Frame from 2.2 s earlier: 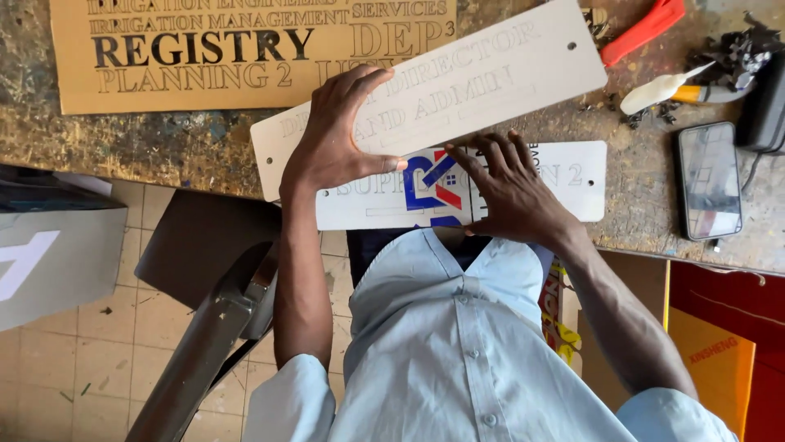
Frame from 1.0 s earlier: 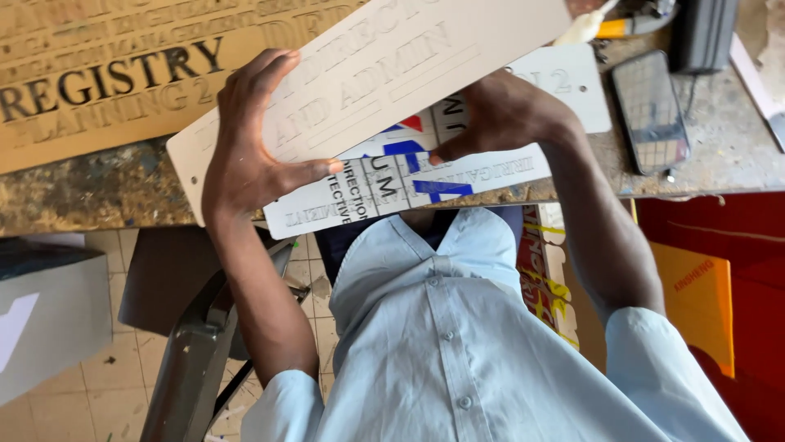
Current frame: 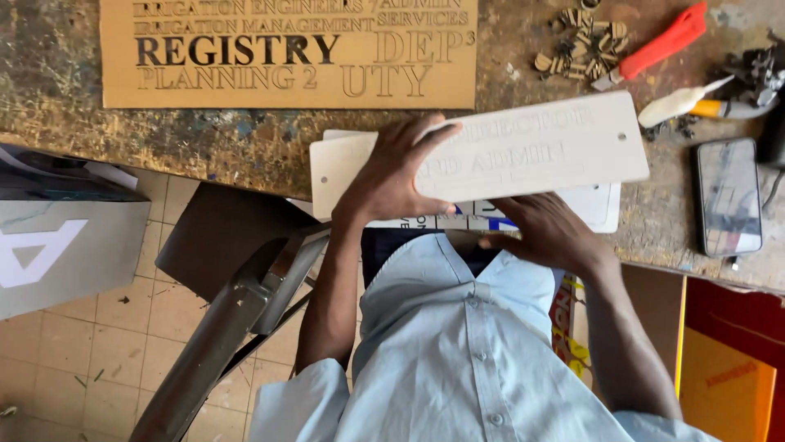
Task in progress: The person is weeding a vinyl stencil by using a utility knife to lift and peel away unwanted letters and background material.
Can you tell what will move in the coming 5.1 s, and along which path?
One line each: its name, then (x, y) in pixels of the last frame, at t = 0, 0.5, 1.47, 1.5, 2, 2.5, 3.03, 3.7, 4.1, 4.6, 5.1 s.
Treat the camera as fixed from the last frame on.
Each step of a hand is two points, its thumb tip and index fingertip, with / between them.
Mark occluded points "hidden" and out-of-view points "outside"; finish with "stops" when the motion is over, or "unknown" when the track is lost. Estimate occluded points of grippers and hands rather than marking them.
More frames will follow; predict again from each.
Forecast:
white sign plate outlined DEPUTY DIRECTOR AND ADMIN: (481, 157) (458, 184) (454, 183) (454, 183) (454, 183) (454, 183) (454, 183) (454, 181) (454, 178) (444, 151) (447, 145)
white SUPPLY CHAIN 2 plate with blue and red logo: (472, 206) (474, 143) hidden hidden hidden hidden hidden hidden hidden hidden hidden
red utility knife: (656, 49) (656, 49) (642, 43) (642, 43) (506, 66) (499, 81) (484, 93) (526, 94) (628, 131) (668, 139) (624, 138)
left hand: (451, 215)/(456, 128) (434, 226)/(451, 166) (444, 230)/(463, 171) (443, 230)/(462, 171) (416, 121)/(408, 95) (412, 122)/(397, 95) (390, 118)/(374, 92) (452, 245)/(488, 161) (444, 228)/(478, 155) (433, 205)/(456, 130) (436, 199)/(455, 128)
right hand: (485, 242)/(480, 191) (536, 176)/(533, 149) (618, 74)/(617, 43) (622, 71)/(619, 40) (495, 78)/(497, 61) (489, 68)/(480, 59) (472, 87)/(470, 69) (508, 86)/(512, 64) (609, 124)/(615, 96) (635, 139)/(636, 111) (597, 138)/(597, 112)

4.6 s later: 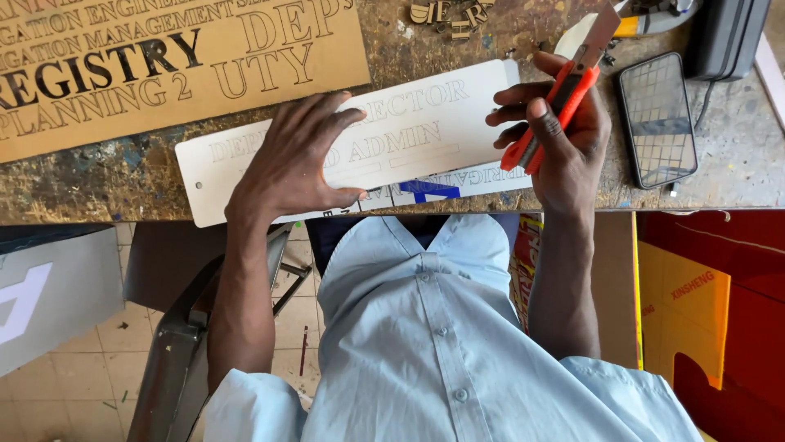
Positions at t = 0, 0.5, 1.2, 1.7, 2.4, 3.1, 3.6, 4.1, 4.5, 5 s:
white sign plate outlined DEPUTY DIRECTOR AND ADMIN: (350, 144) (351, 138) (347, 131) (341, 106) (379, 167) stops
red utility knife: (562, 101) (520, 108) (500, 115) (477, 123) (433, 145) (395, 91) (386, 82) (401, 79) (429, 61) (413, 67)
left hand: (359, 200)/(361, 114) (358, 194)/(357, 113) (358, 189)/(356, 106) (352, 168)/(342, 81) (397, 208)/(394, 150) (388, 196)/(382, 132) (349, 118)/(317, 69) (360, 128)/(327, 78) (397, 131)/(362, 74) (407, 130)/(367, 67)
right hand: (534, 101)/(536, 62) (493, 109)/(493, 73) (468, 119)/(472, 79) (447, 131)/(451, 87) (406, 147)/(404, 110) (364, 93)/(364, 64) (359, 74)/(361, 54) (370, 68)/(365, 50) (407, 52)/(402, 27) (385, 65)/(386, 34)

